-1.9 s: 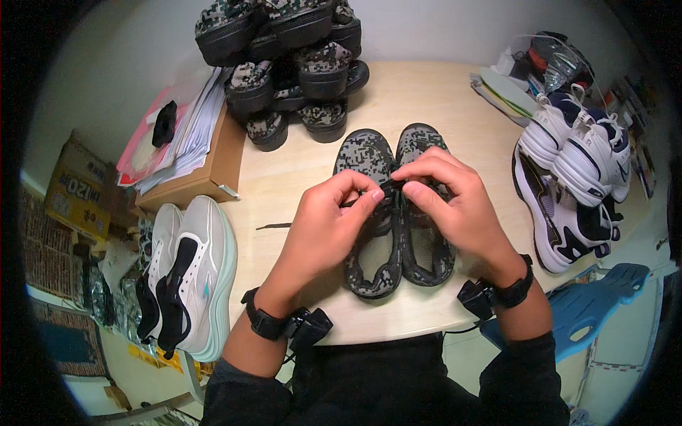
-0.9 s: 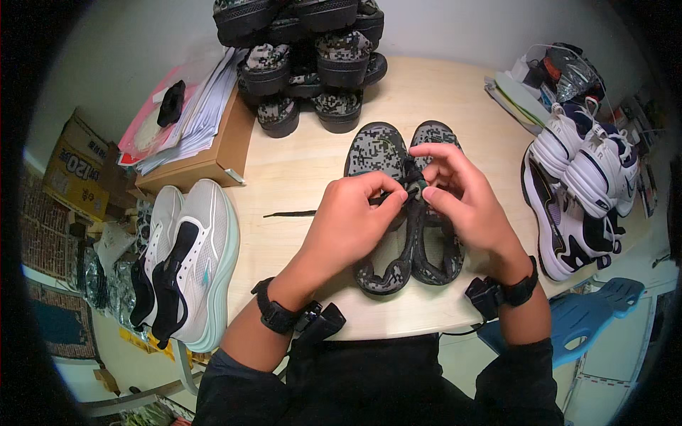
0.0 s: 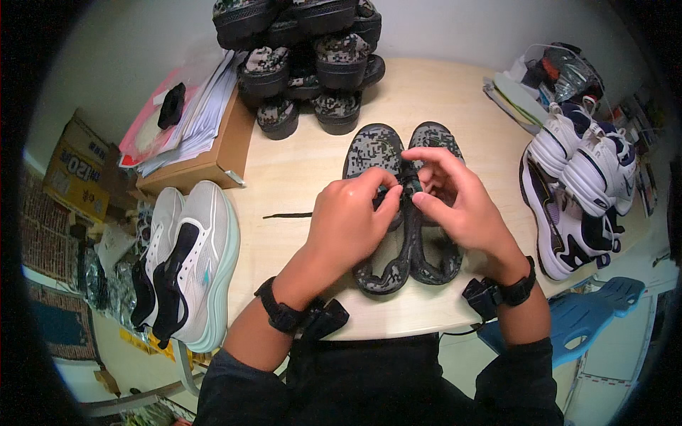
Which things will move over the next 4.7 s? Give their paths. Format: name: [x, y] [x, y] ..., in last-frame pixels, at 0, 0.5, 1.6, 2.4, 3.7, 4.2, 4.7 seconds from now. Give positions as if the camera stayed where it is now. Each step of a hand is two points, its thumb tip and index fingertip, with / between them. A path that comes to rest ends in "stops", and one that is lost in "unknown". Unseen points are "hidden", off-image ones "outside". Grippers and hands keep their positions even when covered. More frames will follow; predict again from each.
left hand: [398, 193]/[388, 192] [399, 198]/[390, 194] [391, 191]/[390, 188] [383, 192]/[382, 189] [389, 193]/[386, 194] stops
right hand: [414, 197]/[407, 158] [410, 200]/[403, 155] [418, 195]/[418, 191] stops

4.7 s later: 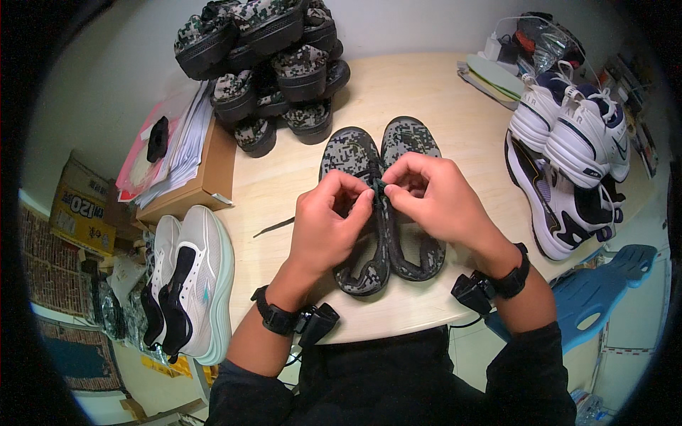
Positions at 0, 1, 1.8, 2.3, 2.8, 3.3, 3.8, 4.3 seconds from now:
black shoelace: [376, 181] [374, 182] [372, 182] [384, 181] [389, 181] [388, 179] [396, 183] [399, 182]
left hand: [368, 194]/[363, 192] [367, 197]/[361, 191] [376, 203]/[365, 194] [388, 207]/[368, 189] [393, 222]/[358, 152] [393, 222]/[373, 168] [396, 222]/[397, 169] [394, 214]/[392, 167]
right hand: [388, 193]/[389, 187] [389, 192]/[387, 186] [387, 192]/[390, 185] [458, 118]/[442, 120] [423, 176]/[426, 169] [421, 181]/[424, 197] [437, 175]/[438, 195] [422, 158]/[423, 188]

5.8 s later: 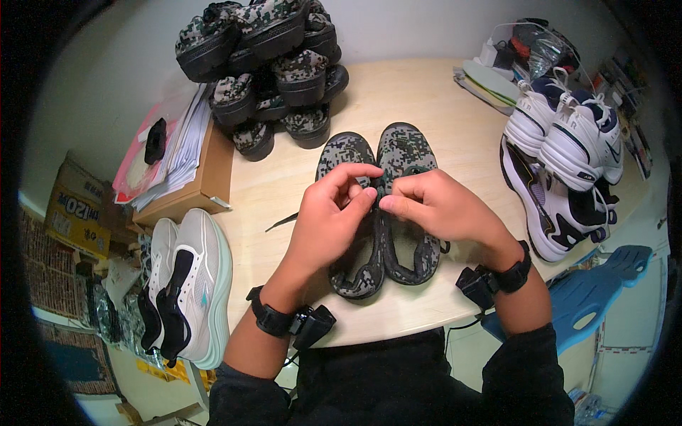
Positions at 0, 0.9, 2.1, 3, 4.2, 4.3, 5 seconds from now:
digital camouflage shoe: [408, 203] [408, 204] [411, 206] [402, 186] stops
black shoelace: [378, 195] [377, 196] [428, 131] [401, 165] [407, 137] [406, 138] [394, 138]
left hand: [373, 193]/[379, 176] [341, 187]/[347, 166] [391, 207]/[420, 166] [386, 168]/[389, 160] [393, 167]/[394, 130] [393, 167]/[395, 132] [376, 157]/[381, 117]
right hand: [384, 202]/[407, 212] [429, 198]/[444, 208] [504, 105]/[487, 87] [414, 151]/[405, 165] [413, 162]/[408, 156] [411, 163]/[406, 159] [437, 138]/[420, 140]

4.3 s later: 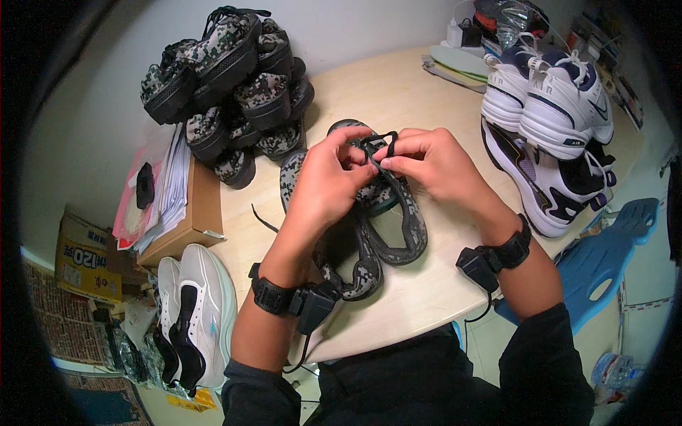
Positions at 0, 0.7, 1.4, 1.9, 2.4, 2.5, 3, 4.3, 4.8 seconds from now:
black shoelace: [379, 140] [365, 143] [380, 150] [383, 151] [381, 165] [377, 164] [378, 157] [319, 171] [303, 175]
left hand: [371, 171]/[368, 135] [351, 165]/[350, 124] [362, 162]/[367, 139] [359, 157]/[368, 142] [375, 176]/[357, 179] [372, 174]/[358, 177] [371, 194]/[356, 189] [263, 117]/[274, 101] [171, 104]/[173, 74]
right hand: [388, 164]/[383, 160] [407, 135]/[391, 140] [375, 172]/[374, 166] [381, 171]/[381, 165] [378, 180]/[375, 168] [376, 178]/[376, 171] [380, 161]/[375, 165] [380, 183]/[379, 161] [405, 162]/[389, 151]

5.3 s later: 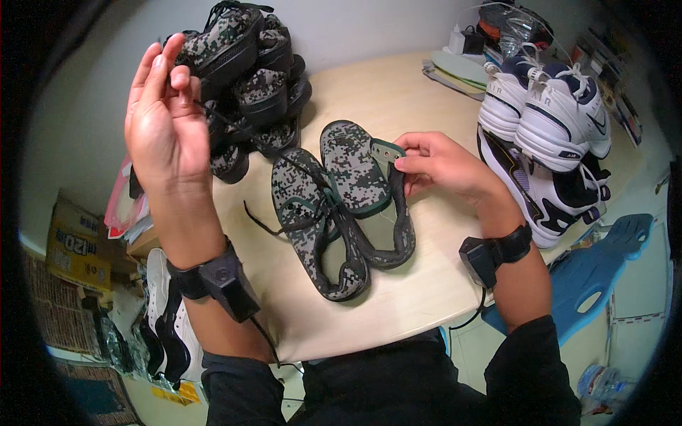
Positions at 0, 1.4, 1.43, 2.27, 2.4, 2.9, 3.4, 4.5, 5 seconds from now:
black shoelace: [314, 179] [365, 163] [365, 163] [339, 185] [342, 187] [288, 216] [303, 183] [294, 201] [290, 229]
left hand: [157, 60]/[164, 44] [375, 164]/[364, 166] [375, 164]/[364, 165] [311, 227]/[304, 210] [307, 225]/[298, 220] [281, 201]/[288, 221] [284, 211]/[295, 224] [296, 232]/[282, 190] [300, 234]/[282, 191]
right hand: [396, 163]/[388, 165] [392, 164]/[382, 164] [392, 163]/[382, 164] [406, 170]/[414, 173] [411, 158]/[416, 164] [297, 205]/[303, 194] [298, 134]/[307, 161] [301, 200]/[301, 195] [304, 225]/[311, 220]

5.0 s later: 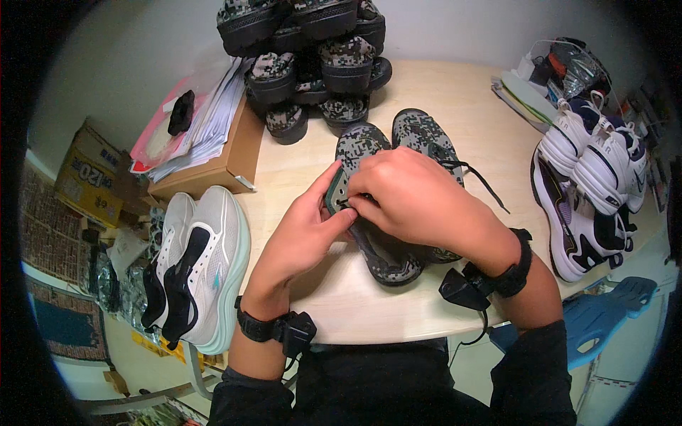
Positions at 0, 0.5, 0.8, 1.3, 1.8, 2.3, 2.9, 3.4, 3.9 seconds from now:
black shoelace: [347, 202] [344, 206] [370, 192] [373, 187] [395, 183] [393, 183] [399, 181] [394, 184] [390, 185]
left hand: [355, 211]/[341, 163] [332, 199]/[334, 208] [216, 192]/[223, 195] [201, 179]/[214, 177] [199, 171]/[214, 169] [251, 171]/[263, 176] [379, 183]/[366, 174] [382, 191]/[374, 185] [380, 192]/[375, 184]
right hand: [364, 202]/[370, 199] [360, 193]/[363, 184] [451, 172]/[440, 150] [457, 185]/[459, 182] [508, 123]/[508, 151] [530, 115]/[517, 98] [435, 167]/[423, 157] [415, 186]/[413, 177] [407, 188]/[407, 183]

